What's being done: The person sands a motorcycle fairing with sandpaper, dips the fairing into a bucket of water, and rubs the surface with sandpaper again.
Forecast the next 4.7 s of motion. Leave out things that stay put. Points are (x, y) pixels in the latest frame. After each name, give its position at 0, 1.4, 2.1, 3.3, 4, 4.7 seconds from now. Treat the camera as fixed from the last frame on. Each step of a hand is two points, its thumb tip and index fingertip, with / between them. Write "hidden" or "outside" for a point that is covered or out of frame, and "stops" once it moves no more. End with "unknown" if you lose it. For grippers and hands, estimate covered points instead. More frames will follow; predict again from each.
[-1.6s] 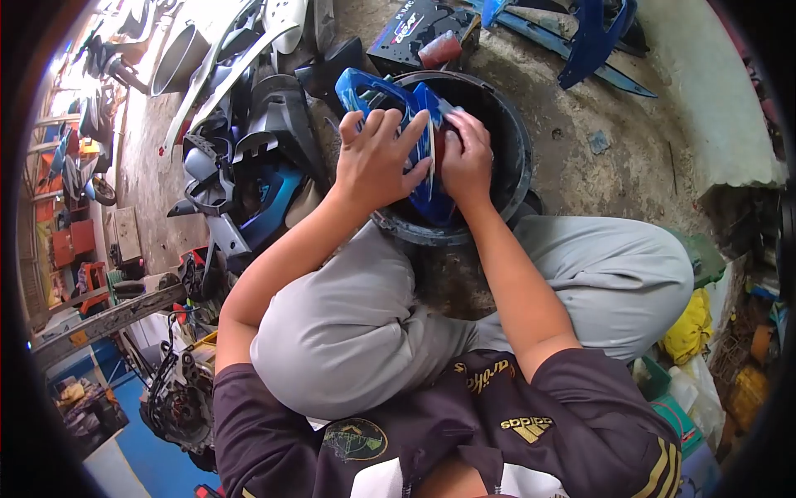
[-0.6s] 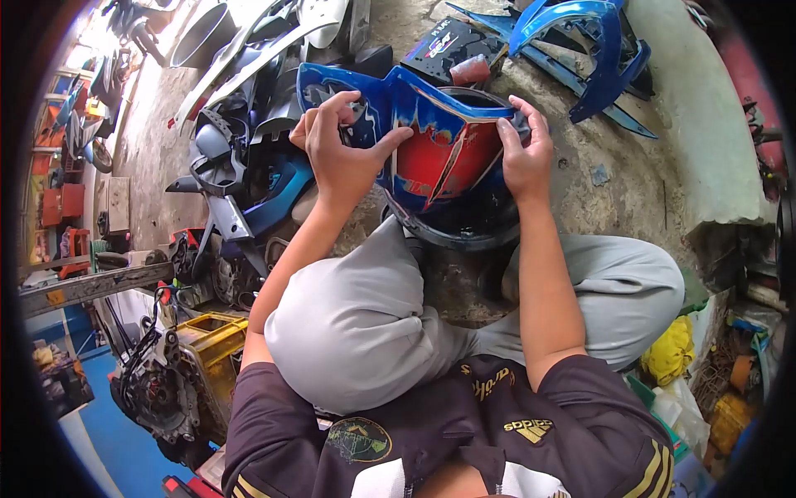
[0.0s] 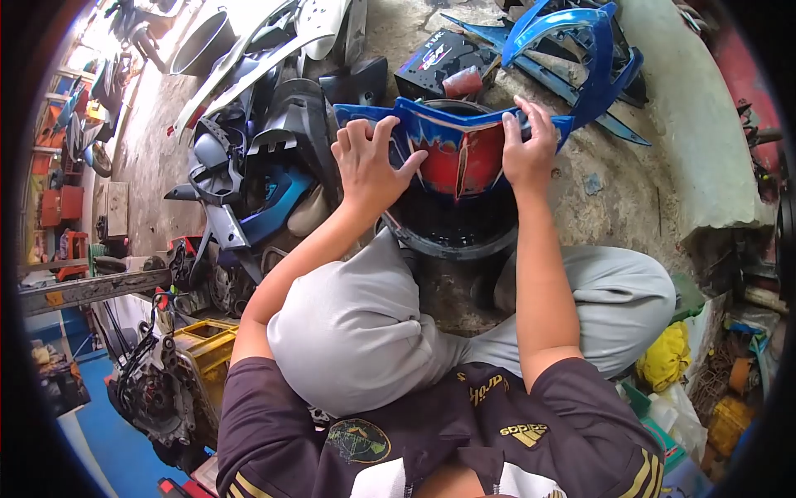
blue and red motorcycle fairing: (456, 156) (449, 160) (437, 156) (456, 159) stops
small gray sandpaper piece: (521, 120) (485, 140) (446, 138) (478, 157) (505, 159) (502, 153)
left hand: (418, 154)/(391, 122) (429, 170)/(410, 118) (433, 183)/(415, 119) stops
right hand: (507, 116)/(516, 98) (486, 150)/(480, 142) (456, 145)/(452, 132) (489, 164)/(489, 157) (508, 160)/(510, 155) (499, 163)/(500, 154)

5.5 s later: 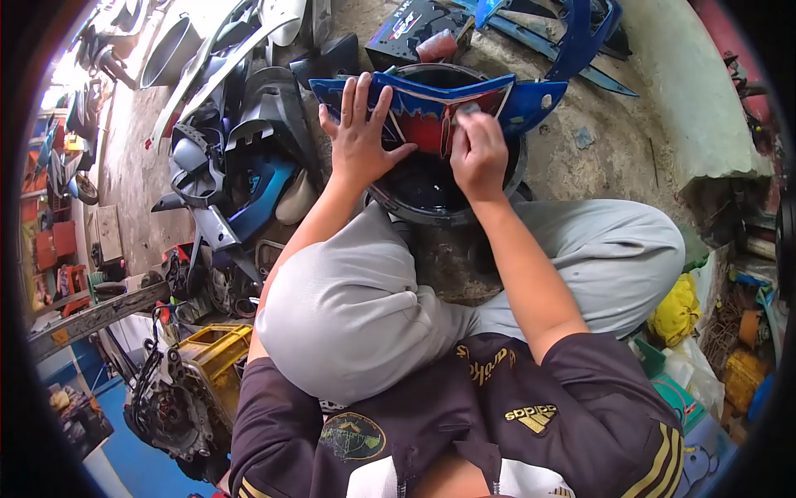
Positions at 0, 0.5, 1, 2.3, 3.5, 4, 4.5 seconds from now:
small gray sandpaper piece: (468, 112) (460, 109) (463, 112) (453, 126) hidden hidden hidden
right hand: (460, 124)/(458, 113) (460, 115)/(461, 109) (456, 118)/(459, 119) (454, 127)/(460, 126) (491, 89)/(482, 68) (492, 77)/(482, 73) (465, 63)/(452, 62)

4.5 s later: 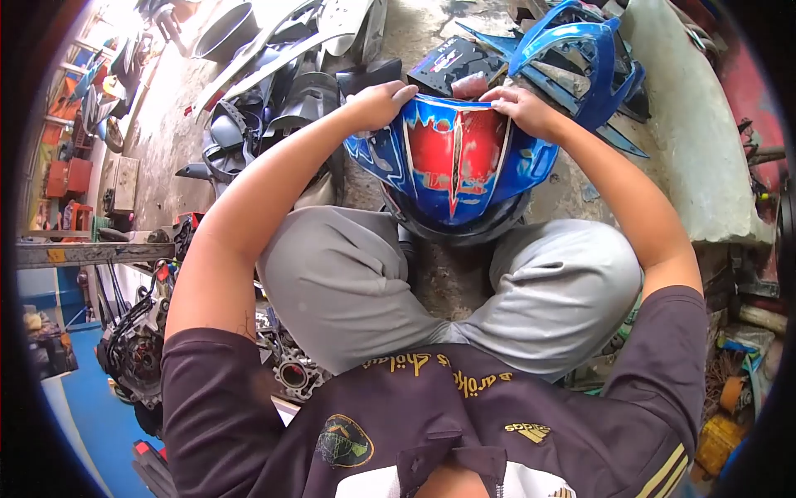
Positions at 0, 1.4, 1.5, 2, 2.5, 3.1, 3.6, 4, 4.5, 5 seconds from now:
blue and red motorcycle fairing: (454, 156) (458, 155) (459, 154) (462, 168) (463, 151) (470, 138) (468, 132) (473, 136) stops
reddish-brown and gray sandpaper sheet: (469, 86) (469, 93) (468, 94) (512, 83) (539, 85) (497, 87) (507, 87) (503, 90) stops
left hand: (412, 89)/(407, 93) (446, 176)/(437, 110) (447, 174)/(439, 111) (455, 185)/(440, 114) (460, 128)/(433, 115) (450, 101)/(435, 86) (459, 128)/(451, 88) (462, 144)/(467, 109) (476, 180)/(467, 112) (476, 186)/(467, 113)
right hand: (488, 104)/(478, 101) (470, 87)/(486, 86) (468, 90)/(485, 89) (502, 76)/(502, 70) (534, 91)/(532, 86) (494, 104)/(492, 94) (499, 96)/(495, 85) (496, 103)/(488, 94) (499, 105)/(485, 94) (500, 112)/(487, 101)

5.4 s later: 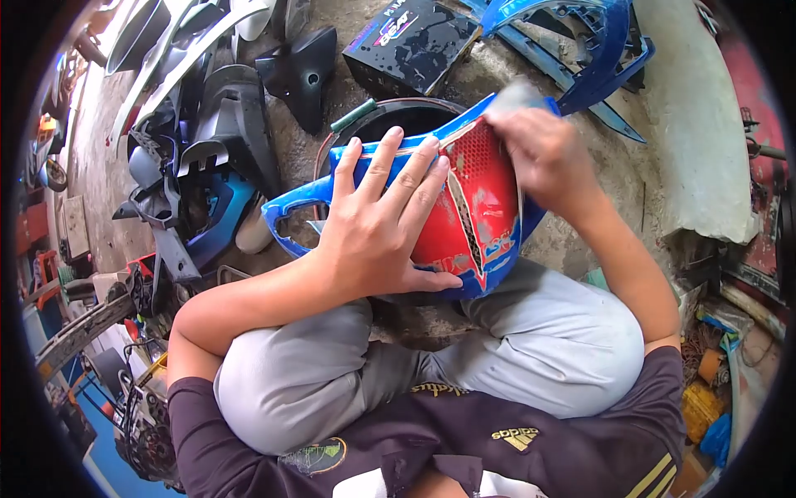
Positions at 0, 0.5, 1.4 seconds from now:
reddish-brown and gray sandpaper sheet: (517, 105) (556, 96) (491, 93)
right hand: (505, 133)/(490, 114) (582, 79)/(563, 58) (512, 132)/(486, 108)

